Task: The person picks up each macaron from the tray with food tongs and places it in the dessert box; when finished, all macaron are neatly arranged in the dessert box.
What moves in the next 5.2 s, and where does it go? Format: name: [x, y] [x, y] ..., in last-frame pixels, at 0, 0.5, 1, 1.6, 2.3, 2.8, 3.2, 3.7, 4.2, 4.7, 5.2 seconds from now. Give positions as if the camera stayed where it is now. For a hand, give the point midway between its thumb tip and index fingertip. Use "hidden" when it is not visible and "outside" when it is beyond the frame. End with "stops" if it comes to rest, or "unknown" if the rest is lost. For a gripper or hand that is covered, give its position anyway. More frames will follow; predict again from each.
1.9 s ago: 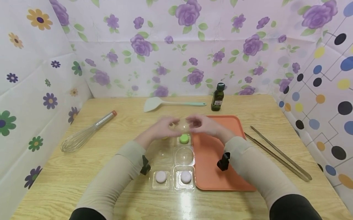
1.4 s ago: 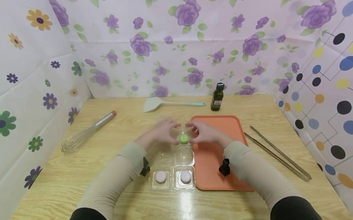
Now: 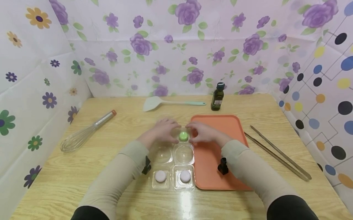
clear plastic dome lid: [184, 155] [184, 155] [184, 155] [183, 154] [185, 149] [184, 144] [184, 145] [183, 145] [182, 146] [182, 150] [182, 151]
left hand: [178, 133] [175, 135] [173, 149] [173, 152] [176, 147] [177, 144] [176, 145] [176, 145] [176, 145] [177, 149] [178, 150]
right hand: [185, 133] [188, 131] [190, 145] [188, 151] [189, 147] [188, 143] [187, 141] [186, 135] [185, 138] [185, 145] [185, 149]

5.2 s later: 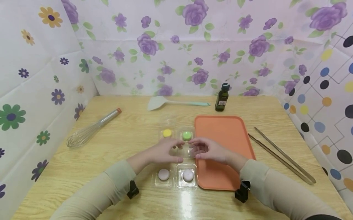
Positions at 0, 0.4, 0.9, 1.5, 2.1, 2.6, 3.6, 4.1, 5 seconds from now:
clear plastic dome lid: [186, 150] [187, 160] [187, 171] [187, 173] [187, 172] stops
left hand: [182, 150] [182, 160] [181, 169] [181, 170] [180, 171] [179, 173] [179, 169] [172, 156] [155, 149]
right hand: [189, 149] [190, 159] [190, 167] [190, 172] [188, 171] [189, 170] [187, 167] [181, 154] [168, 151]

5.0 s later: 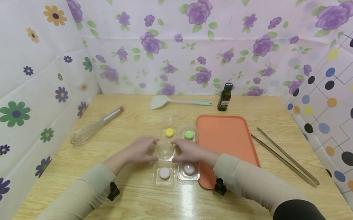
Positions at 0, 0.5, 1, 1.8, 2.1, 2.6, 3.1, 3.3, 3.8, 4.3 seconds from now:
clear plastic dome lid: [165, 151] [167, 144] [169, 142] [169, 140] [169, 140] [169, 141] [169, 143] [169, 145] [167, 154] [165, 167]
left hand: [157, 148] [159, 143] [163, 141] [163, 138] [163, 138] [163, 140] [164, 141] [164, 144] [162, 153] [160, 166]
right hand: [170, 150] [170, 144] [173, 141] [173, 135] [173, 131] [171, 133] [172, 140] [171, 144] [168, 153] [167, 164]

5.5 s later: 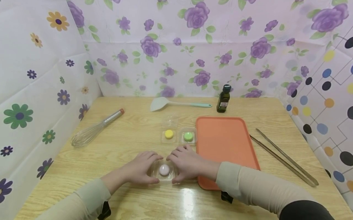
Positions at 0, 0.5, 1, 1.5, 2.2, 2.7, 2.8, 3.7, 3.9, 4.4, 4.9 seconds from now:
left hand: [160, 167] [159, 169] [159, 169] [160, 169] [159, 168] [159, 151] [159, 147] [161, 124] [160, 121] [162, 119] [164, 118]
right hand: [168, 169] [168, 169] [167, 169] [167, 169] [167, 167] [169, 148] [170, 145] [176, 121] [176, 119] stops

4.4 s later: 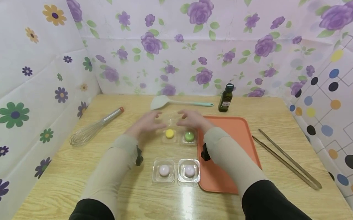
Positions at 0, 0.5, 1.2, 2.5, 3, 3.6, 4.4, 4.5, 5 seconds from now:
clear plastic dome lid: [172, 121] [171, 120] [172, 113] [173, 117] [172, 120] [172, 121] [170, 123] [170, 123] [170, 129]
left hand: [162, 118] [164, 117] [166, 113] [167, 118] [167, 118] [166, 118] [167, 124] [166, 124] [165, 128]
right hand: [176, 118] [174, 119] [178, 111] [176, 111] [174, 114] [173, 116] [172, 121] [172, 121] [170, 127]

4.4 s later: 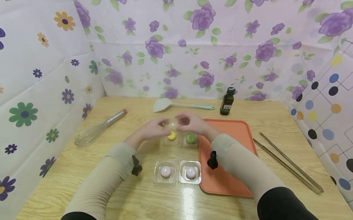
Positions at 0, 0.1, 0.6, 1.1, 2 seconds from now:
clear plastic dome lid: [173, 124] [173, 125] [172, 131] [172, 133] [170, 134]
left hand: [169, 125] [169, 125] [167, 129] [167, 132] [166, 133]
right hand: [174, 123] [174, 123] [172, 129] [172, 132] [172, 135]

